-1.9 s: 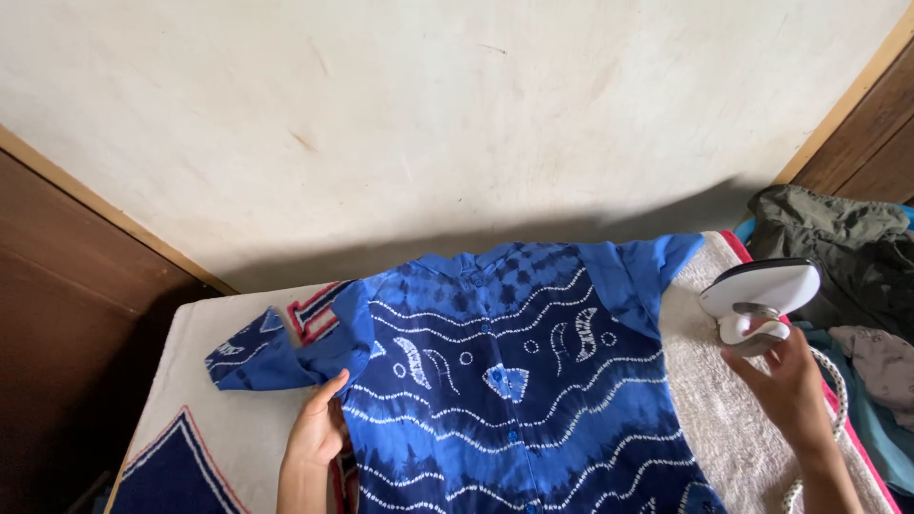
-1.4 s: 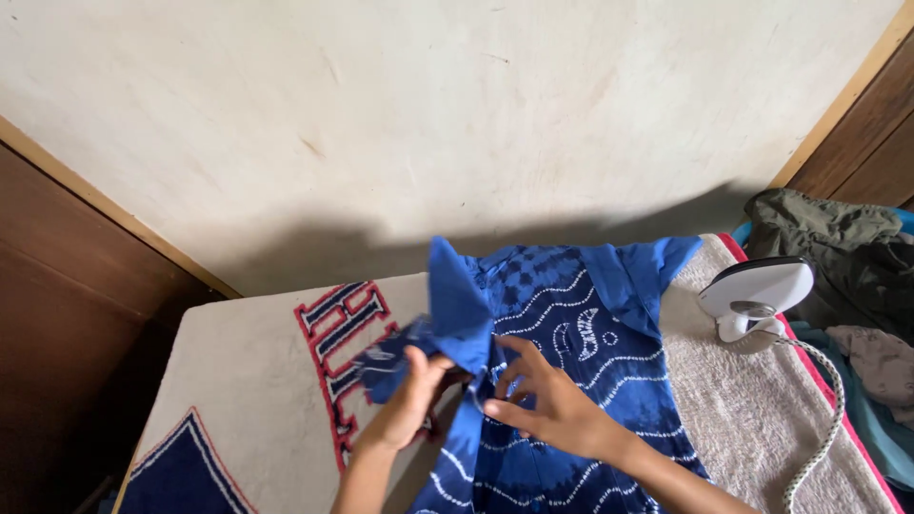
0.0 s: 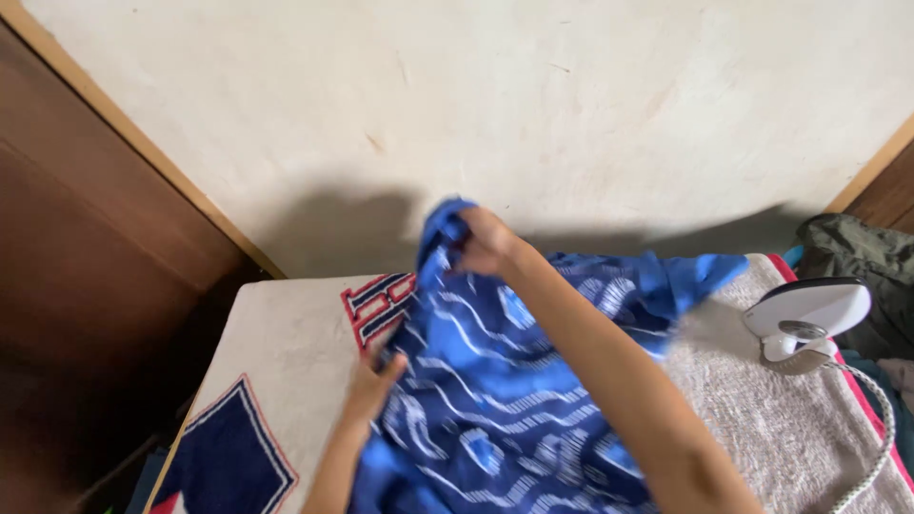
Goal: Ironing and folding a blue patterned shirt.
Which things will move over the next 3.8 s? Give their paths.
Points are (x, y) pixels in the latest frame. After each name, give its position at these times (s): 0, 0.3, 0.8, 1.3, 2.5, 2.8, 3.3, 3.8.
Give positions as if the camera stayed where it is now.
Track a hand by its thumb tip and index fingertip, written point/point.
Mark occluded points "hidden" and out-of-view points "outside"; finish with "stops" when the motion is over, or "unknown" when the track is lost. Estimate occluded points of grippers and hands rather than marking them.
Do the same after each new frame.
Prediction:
blue patterned shirt: (514, 393) (330, 275) (505, 363) (500, 388) (500, 156) (513, 178) (541, 385) (552, 296)
left hand: (402, 359)/(394, 344) (251, 323)/(222, 308) (565, 496)/(581, 480) (366, 364)/(350, 359) (285, 88)/(297, 81) (291, 129)/(301, 138) (384, 459)/(391, 442) (343, 344)/(361, 323)
right hand: (449, 208)/(433, 220) (410, 107)/(374, 121) (661, 263)/(632, 263) (675, 259)/(627, 277) (711, 57)/(661, 61) (759, 101)/(722, 119) (724, 454)/(710, 436) (789, 338)/(771, 333)

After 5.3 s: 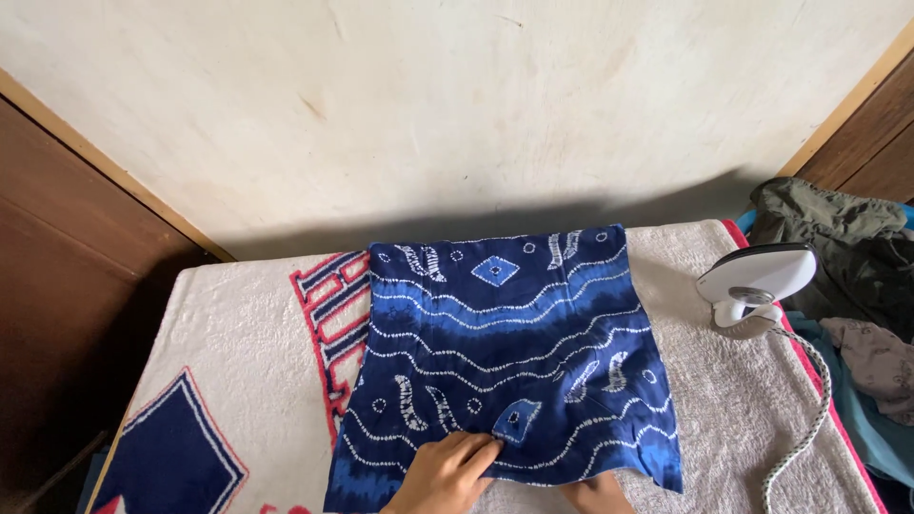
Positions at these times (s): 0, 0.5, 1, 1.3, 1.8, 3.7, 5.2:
white clothes iron: (756, 281) (756, 281) (756, 281) (756, 281) (756, 281) (658, 366) (615, 265)
left hand: (488, 483)/(497, 440) (489, 483)/(487, 480) (512, 469)/(515, 462) (520, 486)/(521, 486) outside (632, 499)/(636, 490) (579, 374)/(573, 338)

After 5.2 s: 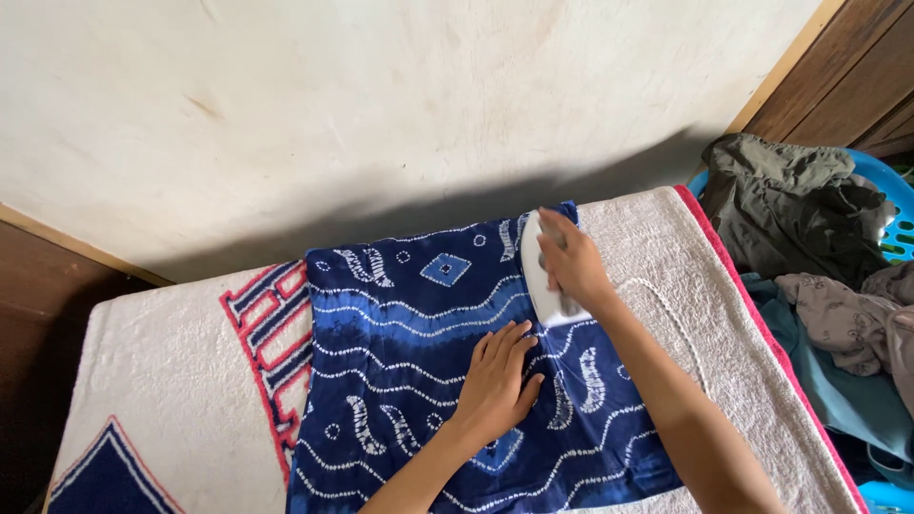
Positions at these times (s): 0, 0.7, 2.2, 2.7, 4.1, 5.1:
white clothes iron: (553, 271) (623, 404) (537, 234) (525, 376) (549, 389) (563, 428)
left hand: (538, 376)/(529, 339) (540, 378)/(549, 346) (325, 305)/(304, 311) (335, 308)/(311, 318) (346, 322)/(316, 308) (323, 321)/(306, 311)
right hand: (541, 243)/(539, 217) (612, 382)/(609, 348) (512, 223)/(511, 183) (508, 380)/(478, 332) (527, 394)/(516, 330) (534, 435)/(525, 374)

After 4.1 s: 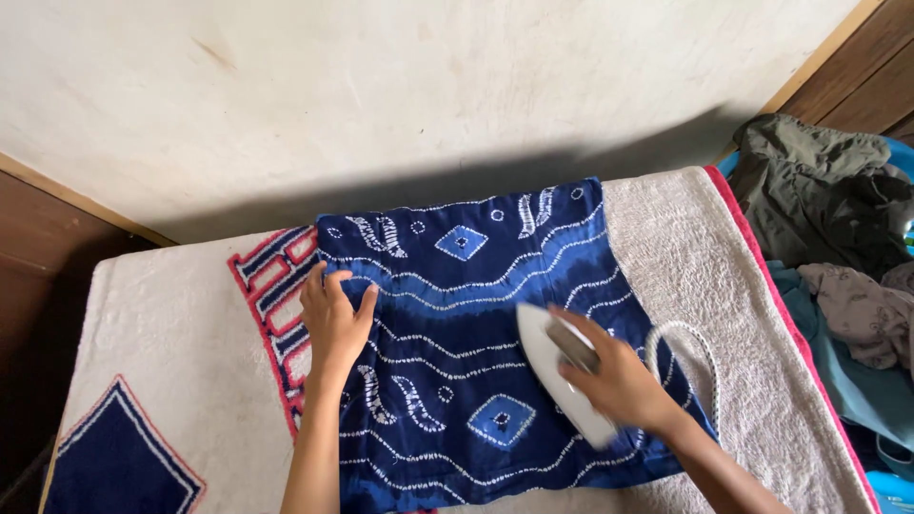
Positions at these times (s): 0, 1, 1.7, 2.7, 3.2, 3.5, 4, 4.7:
white clothes iron: (570, 371) (579, 411) (514, 259) (450, 302) (390, 248) (394, 261) (373, 263) (404, 319)
left hand: (372, 290)/(343, 274) (348, 288)/(332, 277) (340, 288)/(332, 279) (341, 282)/(333, 273) (334, 284)/(327, 274) (335, 285)/(327, 273) (336, 287)/(326, 275) (330, 348)/(308, 332)
right hand: (557, 372)/(548, 309) (561, 413)/(555, 353) (511, 258)/(495, 235) (442, 301)/(423, 293) (382, 226)/(381, 214) (383, 250)/(380, 248) (357, 247)/(361, 238) (399, 303)/(395, 283)

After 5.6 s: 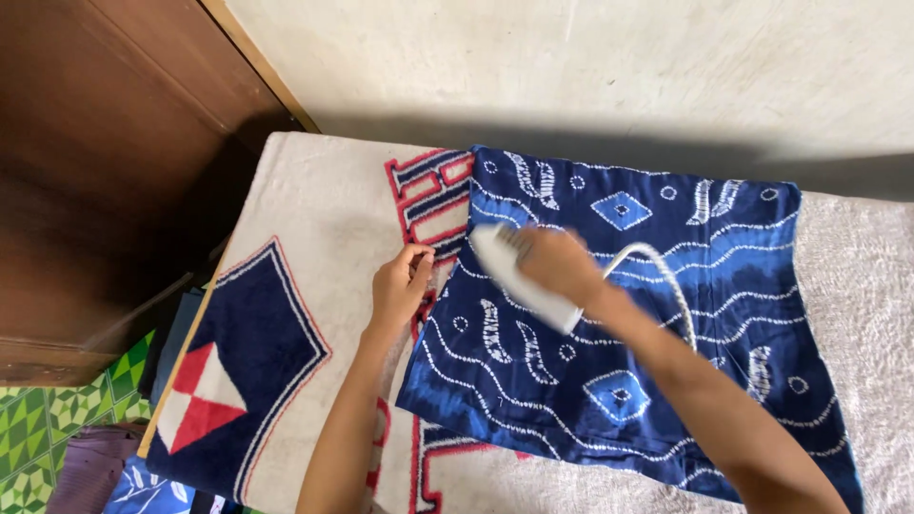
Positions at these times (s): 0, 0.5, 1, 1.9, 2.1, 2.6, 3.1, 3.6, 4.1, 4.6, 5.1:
white clothes iron: (527, 274) (479, 402) (536, 272) (604, 267) (599, 418) (618, 365) (642, 436) (517, 318) (551, 195) (513, 209) (677, 234)
left hand: (429, 257)/(430, 255) (434, 256)/(438, 249) (451, 259)/(461, 248) (473, 274)/(468, 245) (470, 274)/(465, 246) (469, 273)/(465, 246) (468, 269)/(451, 267) (465, 273)/(457, 272) (464, 272)/(458, 272) (458, 276)/(452, 276) (458, 273)/(449, 271)
right hand: (521, 263)/(514, 247) (481, 419)/(459, 392) (526, 265)/(518, 245) (598, 271)/(585, 259) (618, 436)/(565, 408) (623, 384)/(597, 357) (646, 457)/(613, 414) (504, 303)/(499, 279) (531, 168)/(536, 134) (492, 181)/(482, 148) (661, 212)/(655, 173)

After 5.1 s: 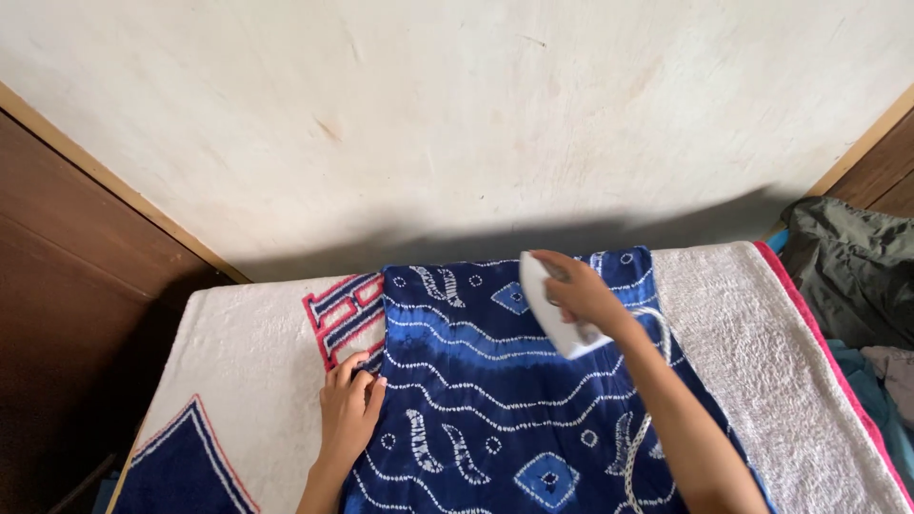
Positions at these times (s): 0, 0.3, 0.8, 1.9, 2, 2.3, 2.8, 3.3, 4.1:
white clothes iron: (564, 303) (658, 366) (634, 301) (630, 362) (598, 312) (592, 385) (752, 400) (780, 275) (783, 290)
left hand: (382, 382)/(374, 382) (400, 334)/(381, 332) (397, 291)/(380, 288) (391, 293)/(376, 291) (392, 296)/(377, 297) (389, 296)/(375, 297) (390, 296)/(377, 294) (388, 298)/(374, 292) (408, 433)/(406, 441)
right hand: (545, 287)/(532, 255) (635, 347)/(623, 308) (614, 280)/(613, 245) (608, 348)/(599, 307) (570, 294)/(568, 260) (574, 373)/(557, 335) (734, 387)/(751, 370) (778, 316)/(801, 300) (667, 412)/(701, 396)

